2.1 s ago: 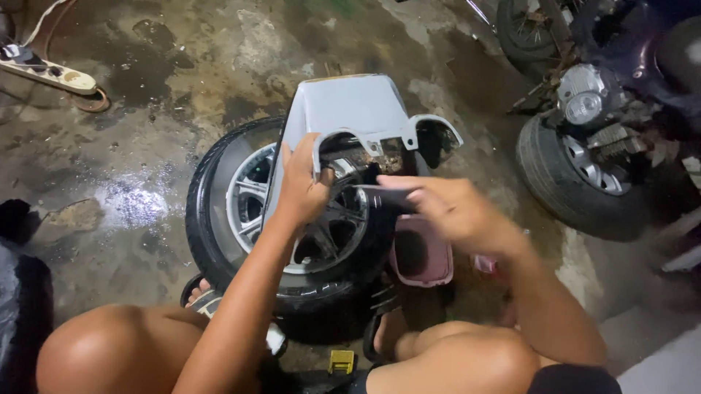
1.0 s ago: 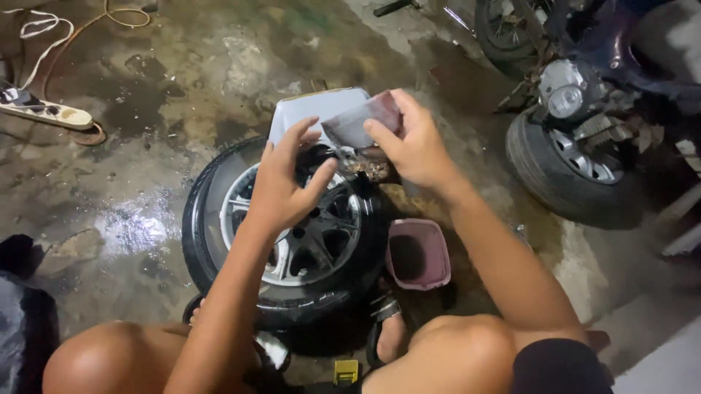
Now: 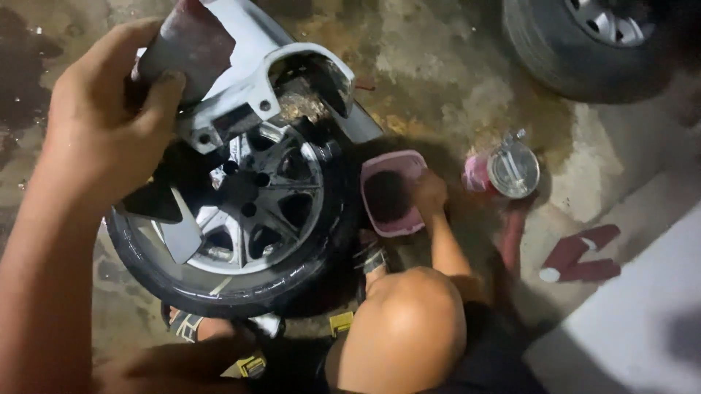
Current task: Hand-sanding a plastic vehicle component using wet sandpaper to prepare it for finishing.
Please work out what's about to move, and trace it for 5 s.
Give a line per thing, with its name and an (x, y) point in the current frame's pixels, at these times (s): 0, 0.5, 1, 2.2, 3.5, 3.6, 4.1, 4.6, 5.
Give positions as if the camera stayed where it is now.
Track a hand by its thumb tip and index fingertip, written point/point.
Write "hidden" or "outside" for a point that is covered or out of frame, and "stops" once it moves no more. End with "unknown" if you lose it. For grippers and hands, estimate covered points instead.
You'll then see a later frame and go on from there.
folded reddish sandpaper: (188, 49) (190, 49) (219, 50) (216, 54) hidden hidden (262, 36) (283, 16) (300, 1)
pink plastic water dipper: (394, 193) (409, 183) outside outside outside outside outside outside outside
left hand: (167, 86)/(165, 35) (188, 92)/(174, 4) (226, 78)/(208, 28) (207, 74)/(207, 45) (198, 58)/(187, 32) (196, 60)/(181, 34) (266, 58)/(235, 38) (343, 50)/(279, 9) (295, 39)/outside
right hand: (406, 179)/(421, 178) (441, 199)/(437, 193) (564, 68)/(564, 41) outside outside outside outside outside (513, 24)/outside

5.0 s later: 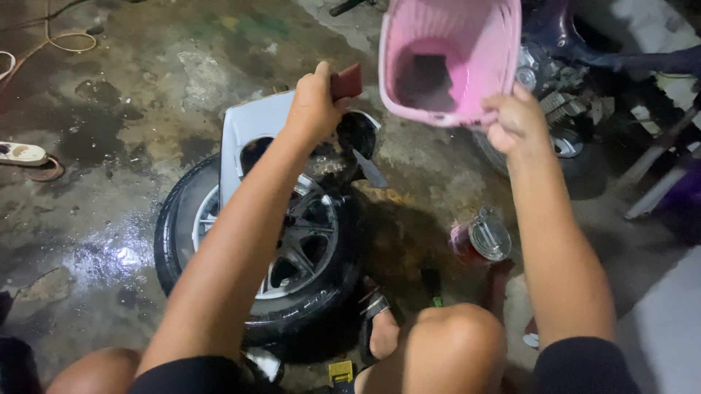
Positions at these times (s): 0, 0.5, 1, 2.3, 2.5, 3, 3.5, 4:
gray plastic vehicle cover: (276, 123) (276, 123) (276, 123) (276, 128) (278, 130) (324, 206) (338, 234) (351, 263)
folded reddish sandpaper: (346, 83) (256, 96) (203, 109) (156, 172) (165, 183) (228, 199) (271, 213) (323, 268)
pink plastic water dipper: (449, 60) (436, 204) (410, 265) (391, 276) stops
left hand: (340, 105)/(330, 81) (256, 112)/(241, 93) (197, 126)/(189, 107) (162, 169)/(167, 189) (204, 183)/(179, 198) (271, 213)/(232, 198) (308, 239)/(274, 207) (329, 288)/(316, 259)
right hand: (485, 101)/(489, 79) (448, 241)/(453, 225) (452, 241)/(449, 233) (288, 135)/(291, 124) (294, 137)/(301, 127) (357, 274)/(330, 243) (356, 303)/(323, 287) (368, 356)/(323, 344)

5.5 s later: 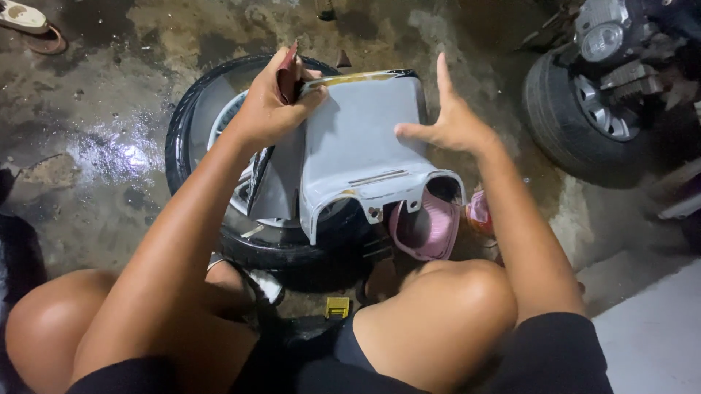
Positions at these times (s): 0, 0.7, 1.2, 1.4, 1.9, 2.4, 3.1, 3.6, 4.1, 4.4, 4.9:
gray plastic vehicle cover: (361, 142) (342, 163) (340, 166) (350, 159) (346, 157) (347, 157) (354, 153) (355, 154) (359, 136) (358, 123) (351, 106)
folded reddish sandpaper: (289, 74) (292, 98) (295, 104) (296, 103) (297, 101) (299, 104) (292, 93) (289, 95) (282, 78) (279, 59) (276, 45)
left hand: (321, 96)/(308, 81) (326, 120)/(309, 99) (325, 125)/(312, 102) (328, 124)/(313, 106) (328, 119)/(312, 102) (327, 121)/(312, 102) (323, 117)/(312, 95) (317, 106)/(307, 96) (313, 87)/(301, 83) (312, 66)/(296, 66) (306, 52)/(290, 48)
right hand: (399, 135)/(446, 55) (333, 193)/(354, 73) (318, 200)/(340, 80) (370, 180)/(399, 61) (347, 234)/(378, 190) (295, 251)/(296, 216) (429, 168)/(434, 170) (329, 164)/(344, 49) (396, 84)/(406, 60) (412, 105)/(409, 95) (419, 134)/(417, 103)

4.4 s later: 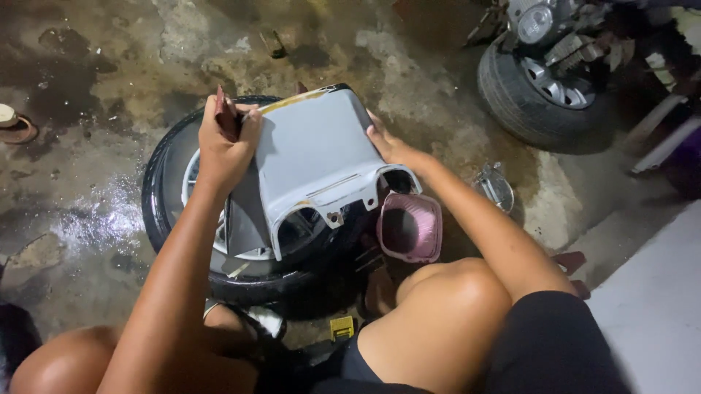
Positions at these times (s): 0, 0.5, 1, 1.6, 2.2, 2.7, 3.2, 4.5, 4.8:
gray plastic vehicle cover: (318, 151) (305, 138) (292, 146) (283, 137) (300, 123) (272, 112) (273, 181) (192, 204) (190, 209)
folded reddish sandpaper: (225, 113) (221, 100) (221, 127) (296, 125) (335, 96) (351, 123) (332, 138) (227, 177) (232, 186)
left hand: (257, 111)/(242, 115) (250, 100)/(234, 100) (206, 78)/(228, 122) (296, 84)/(305, 102) (347, 194)/(300, 167) (235, 165)/(251, 131) (222, 180)/(245, 151) (119, 194)/(112, 181) (108, 197)/(107, 185)
right hand: (366, 123)/(364, 113) (369, 151)/(363, 122) (337, 184)/(336, 153) (300, 180)/(310, 105) (345, 117)/(343, 92) (360, 139)/(358, 126) (336, 153)/(339, 140) (242, 186)/(223, 176) (257, 191)/(232, 187)

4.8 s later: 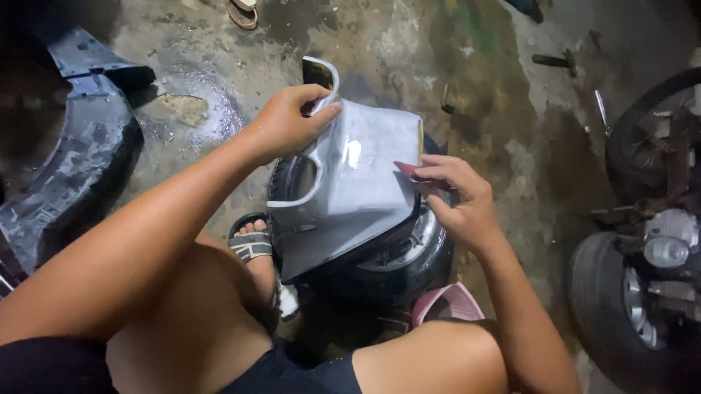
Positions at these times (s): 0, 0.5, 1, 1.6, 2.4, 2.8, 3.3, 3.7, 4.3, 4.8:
gray plastic vehicle cover: (361, 162) (349, 159) (351, 160) (361, 164) (356, 167) (358, 167) (369, 168) (367, 165) (377, 159) (381, 161)
folded reddish sandpaper: (414, 173) (435, 165) (441, 181) (400, 134) (372, 144) (382, 145) (393, 144) (392, 144) (389, 184) (411, 147)
left hand: (334, 111)/(332, 103) (314, 108)/(316, 100) (317, 109)/(317, 98) (333, 113)/(330, 96) (328, 113)/(325, 100) (336, 107)/(332, 93) (353, 105)/(345, 87) (352, 106)/(345, 88) (358, 105)/(353, 89) (361, 104)/(356, 90)
right hand: (423, 191)/(416, 175) (448, 186)/(442, 163) (455, 195)/(430, 162) (415, 156)/(403, 129) (389, 163)/(370, 141) (397, 160)/(384, 140) (397, 165)/(395, 143) (405, 157)/(389, 139) (396, 210)/(382, 197) (411, 166)/(403, 158)

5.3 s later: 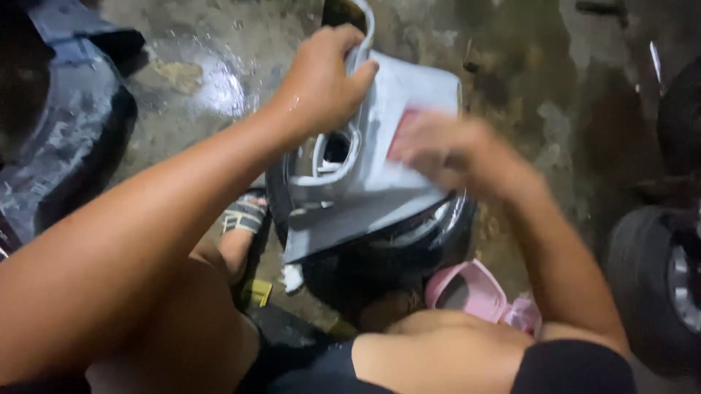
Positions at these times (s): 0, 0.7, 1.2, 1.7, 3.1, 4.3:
folded reddish sandpaper: (407, 134) (407, 155) (424, 129) (423, 126) (436, 129) (474, 116)
right hand: (408, 159)/(399, 159) (400, 194)/(388, 182) (420, 166)/(412, 155) (417, 160)/(408, 150) (431, 164)/(420, 153) (517, 104)/(494, 92)

